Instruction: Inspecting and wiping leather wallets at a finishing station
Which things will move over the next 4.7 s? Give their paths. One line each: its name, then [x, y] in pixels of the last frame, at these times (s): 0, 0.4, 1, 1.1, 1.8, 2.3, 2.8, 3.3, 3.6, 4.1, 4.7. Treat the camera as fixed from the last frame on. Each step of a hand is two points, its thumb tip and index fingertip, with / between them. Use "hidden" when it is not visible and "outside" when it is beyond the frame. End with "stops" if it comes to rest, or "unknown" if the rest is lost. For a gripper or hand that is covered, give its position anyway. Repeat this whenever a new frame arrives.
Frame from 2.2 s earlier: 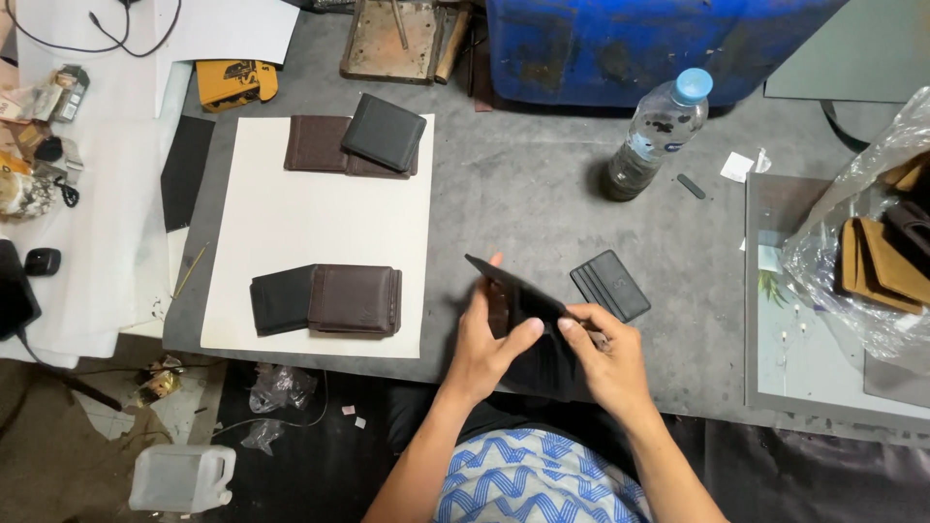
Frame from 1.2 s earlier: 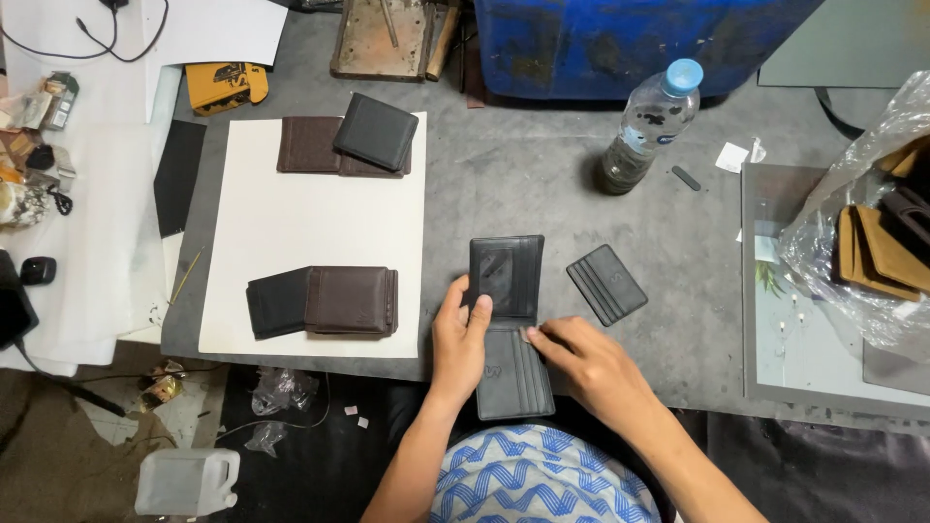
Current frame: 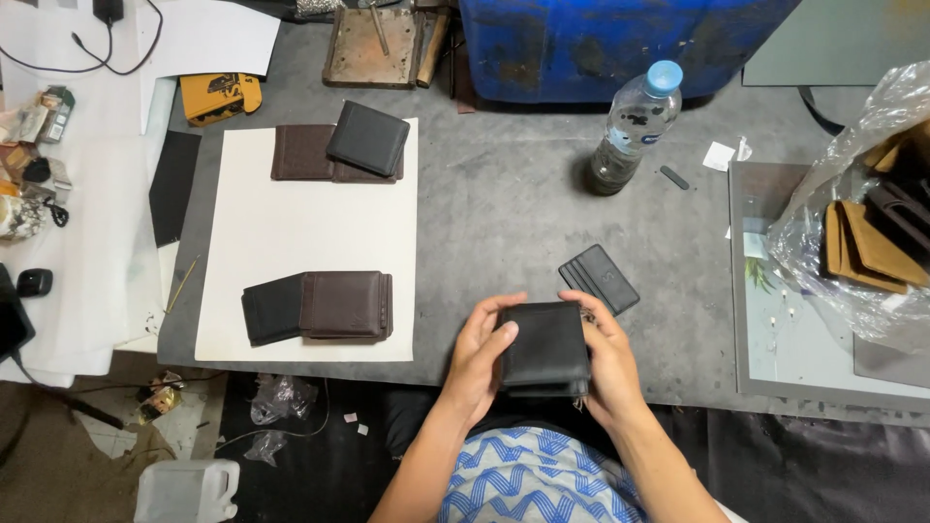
black leather bifold wallet: [543, 346] [530, 330] [485, 334] [488, 334] [479, 333] [483, 338] [500, 343] [511, 358] [519, 365] [504, 345] [516, 363]
black card holder: [599, 279] [599, 279] [594, 282] [596, 283] [524, 322] [518, 323] [574, 288] [518, 342] [549, 297] [518, 361] [575, 292]
small beige wiping cloth: [584, 389] [600, 348] [623, 292] [621, 290] [581, 352] [545, 283] [559, 298] [573, 315] [611, 294] [582, 363] [634, 299]
left hand: [517, 328]/[519, 296] [501, 318]/[489, 282] [430, 305]/[485, 276] [438, 308]/[486, 277] [483, 318]/[484, 279] [494, 329]/[484, 286] [464, 310]/[507, 283] [479, 306]/[541, 312] [510, 314]/[553, 326] [506, 327]/[526, 298] [490, 309]/[547, 309]
right hand: [573, 324]/[568, 294] [556, 332]/[542, 323] [586, 310]/[632, 288] [591, 312]/[635, 287] [588, 360]/[572, 323] [522, 326]/[551, 273] [600, 307]/[612, 300] [550, 326]/[559, 279] [585, 283]/[590, 272] [550, 356]/[553, 335] [595, 290]/[618, 275]

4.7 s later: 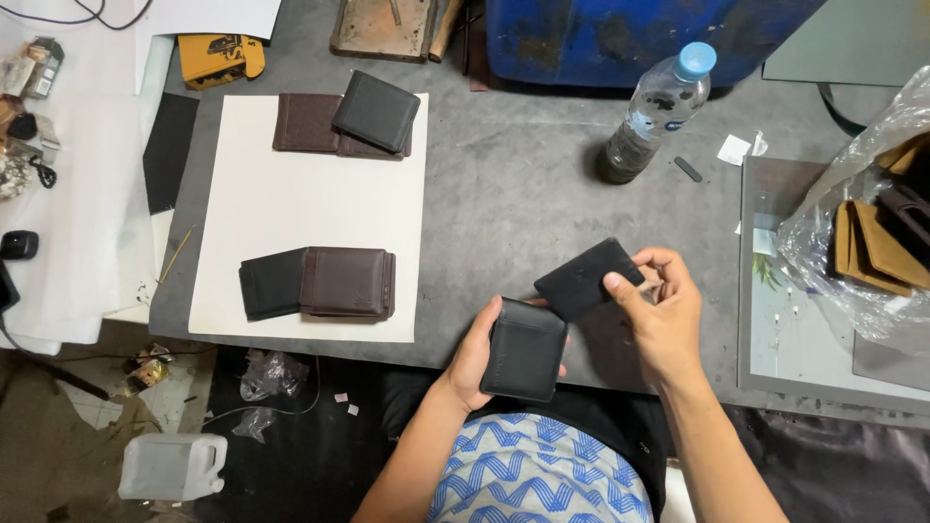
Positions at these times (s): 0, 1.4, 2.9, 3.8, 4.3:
black leather bifold wallet: [525, 350] [531, 355] [495, 295] [507, 316] [489, 302]
black card holder: [589, 280] [551, 304] [495, 275] [495, 280] [491, 271]
small beige wiping cloth: [648, 291] [596, 304] [533, 309] [579, 280] [524, 310]
left hand: [502, 294]/[558, 296] [509, 295]/[562, 309] [451, 284]/[503, 259] [440, 286]/[508, 255] [444, 274]/[493, 250]
right hand: [608, 280]/[633, 265] [560, 307]/[566, 284] [480, 393]/[483, 323] [645, 282]/[613, 254] [505, 401]/[493, 375]

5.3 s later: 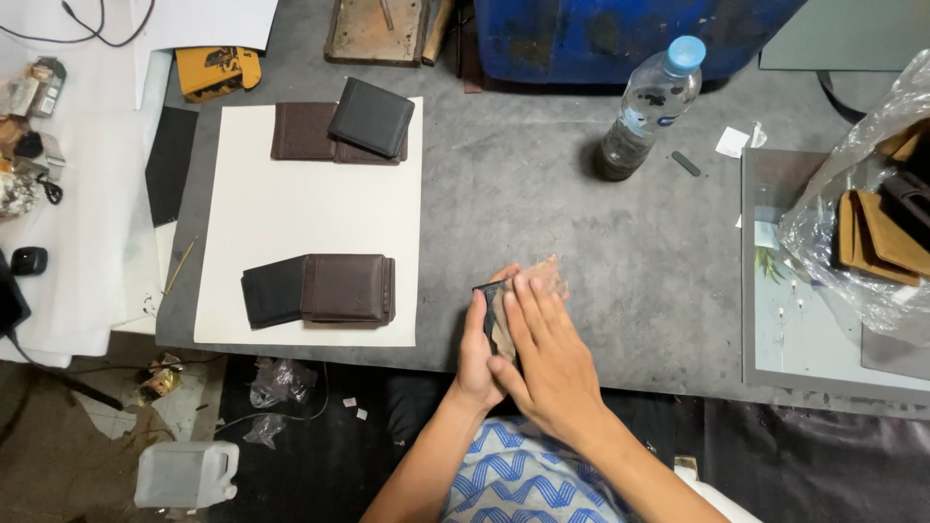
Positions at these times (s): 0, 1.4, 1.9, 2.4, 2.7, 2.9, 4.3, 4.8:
black leather bifold wallet: [497, 315] [435, 318] [345, 334] [207, 313] [223, 321] [238, 315] [274, 284] [280, 285]
small beige wiping cloth: [535, 288] [463, 289] [391, 393] [416, 386] hidden hidden [463, 363] [501, 368]
left hand: [478, 290]/[521, 267] [382, 296]/[432, 264] [304, 359]/[296, 337] [181, 328]/[163, 317] [230, 288]/[232, 257] [205, 271]/[202, 242] [266, 325]/[273, 246] [257, 316]/[288, 248]
right hand: [490, 358]/[508, 294] [451, 373]/[458, 317] [383, 343]/[409, 373] [404, 346]/[402, 361] [266, 313]/[283, 279] [270, 298]/[286, 292] [458, 318]/[451, 317] [499, 324]/[491, 323]

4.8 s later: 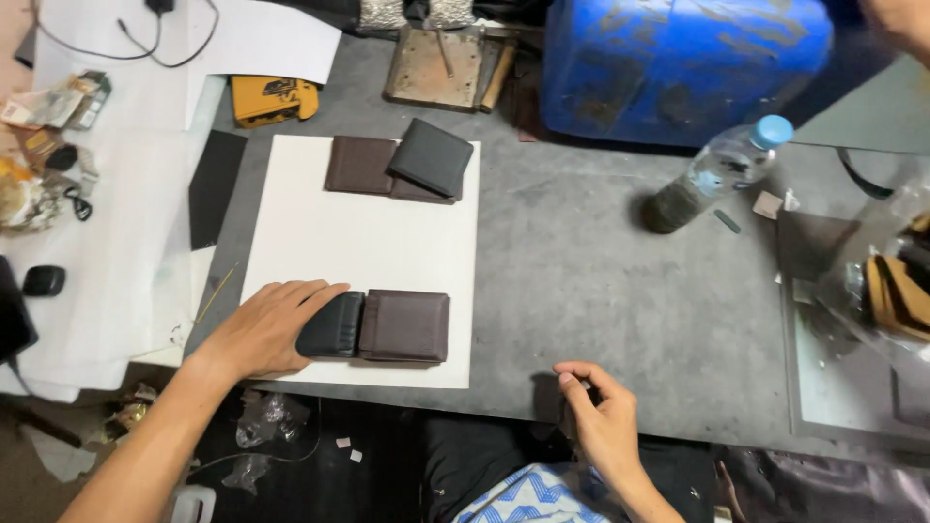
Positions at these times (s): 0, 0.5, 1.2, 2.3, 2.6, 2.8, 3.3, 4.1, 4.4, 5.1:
small beige wiping cloth: [568, 421] hidden hidden hidden [894, 379] [745, 372] [621, 410] [734, 381] [659, 414] [638, 334]
dark brown bifold wallet: hidden outside outside [748, 325] [748, 325] [748, 325] [748, 325] [684, 350] [608, 365] [585, 375]
black leather bifold wallet: hidden hidden outside outside [913, 315] [748, 317] [633, 352] [596, 299] stops
left hand: [301, 357]/[342, 287] [458, 349]/[474, 321] [673, 362]/[689, 362] [662, 358]/[672, 349] [670, 354]/[683, 340] [655, 343]/[642, 301] [607, 349]/[581, 308] [653, 366]/[624, 300] [603, 349]/[609, 306] [568, 341]/[632, 331]
right hand: [565, 375]/[555, 373] [772, 360]/[764, 349] outside outside outside/[920, 328] [755, 345]/[760, 325] [616, 415]/[627, 379] [699, 367]/[722, 327] [685, 387]/[662, 376] [612, 423]/[614, 344]

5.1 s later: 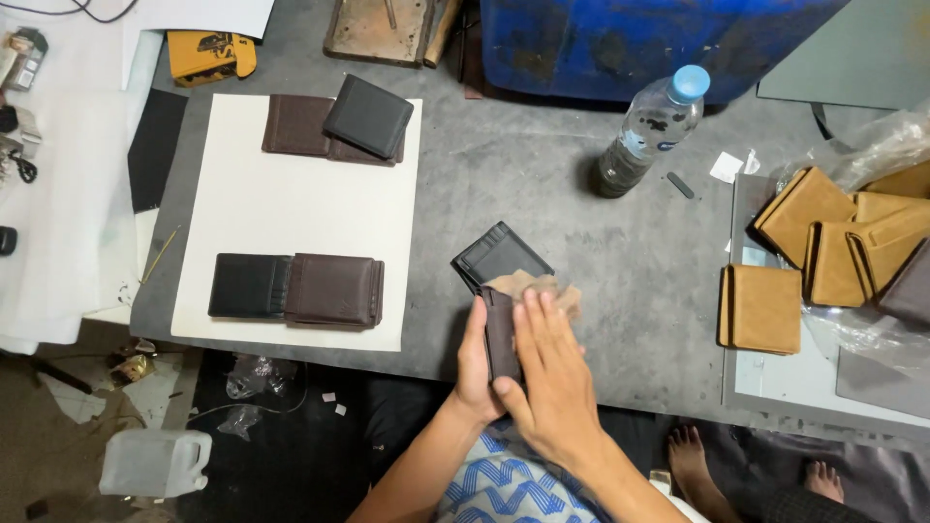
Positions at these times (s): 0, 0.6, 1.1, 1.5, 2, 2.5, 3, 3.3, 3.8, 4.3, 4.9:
small beige wiping cloth: [538, 296] [521, 328] [541, 368] [551, 301] [569, 316] [717, 318] [590, 314] [582, 313] [523, 316] [569, 334] [566, 351]
dark brown bifold wallet: [503, 337] [512, 318] [487, 321] [519, 349] [532, 361] [510, 376] [512, 332] [510, 348] [519, 366] [546, 353] [533, 345]
brown card holder: hidden hidden hidden hidden hidden [698, 271] [627, 274] stops
left hand: [481, 302]/[551, 294] [464, 300]/[558, 314] [429, 294]/[477, 265] [504, 324]/[540, 289] [539, 352]/[562, 309] [505, 364]/[554, 331] [507, 367]/[514, 285] [529, 397]/[488, 291] [548, 394]/[510, 340] [568, 382]/[558, 329] [562, 366]/[533, 298]
right hand: [499, 383]/[517, 306] [500, 400]/[501, 349] [580, 382]/[556, 373] [554, 335]/[553, 310] [566, 334]/[568, 327] [742, 269]/[747, 263] [621, 311]/[616, 295] [613, 303]/[612, 283] [535, 369]/[535, 327] [548, 357]/[570, 302] [550, 366]/[565, 353]

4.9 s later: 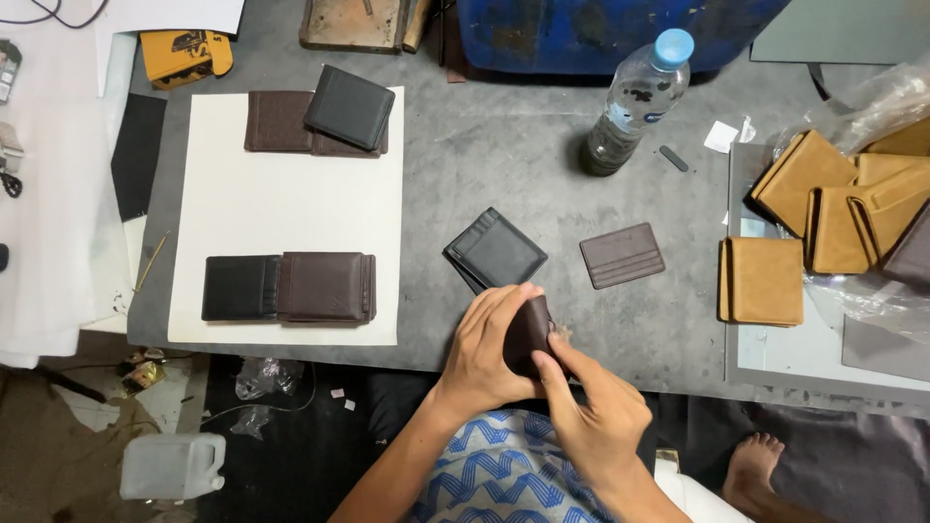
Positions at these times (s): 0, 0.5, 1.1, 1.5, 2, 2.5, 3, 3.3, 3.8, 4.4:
small beige wiping cloth: [561, 340] [581, 298] [535, 298] [568, 338] [554, 363] [584, 296] [588, 263] [504, 302] [507, 304] [559, 286]
dark brown bifold wallet: [527, 336] [514, 339] [490, 325] [475, 313] [510, 324] [530, 364] [497, 307] [494, 288] [481, 280] [483, 290]
left hand: [558, 355]/[523, 288] [488, 348]/[515, 268] [449, 305]/[496, 259] [419, 293]/[470, 251] [548, 363]/[510, 276] [495, 310]/[547, 330] [458, 285]/[530, 272] [444, 283]/[540, 281] [466, 279]/[537, 261] [433, 288]/[511, 259]
right hand: [546, 355]/[561, 342] [597, 348]/[599, 302] [509, 370]/[514, 317] [596, 344]/[592, 328] [562, 364]/[553, 328] [572, 333]/[559, 312] [582, 317]/[582, 277] [487, 400]/[484, 325] [477, 425]/[479, 331] [503, 398]/[525, 303]

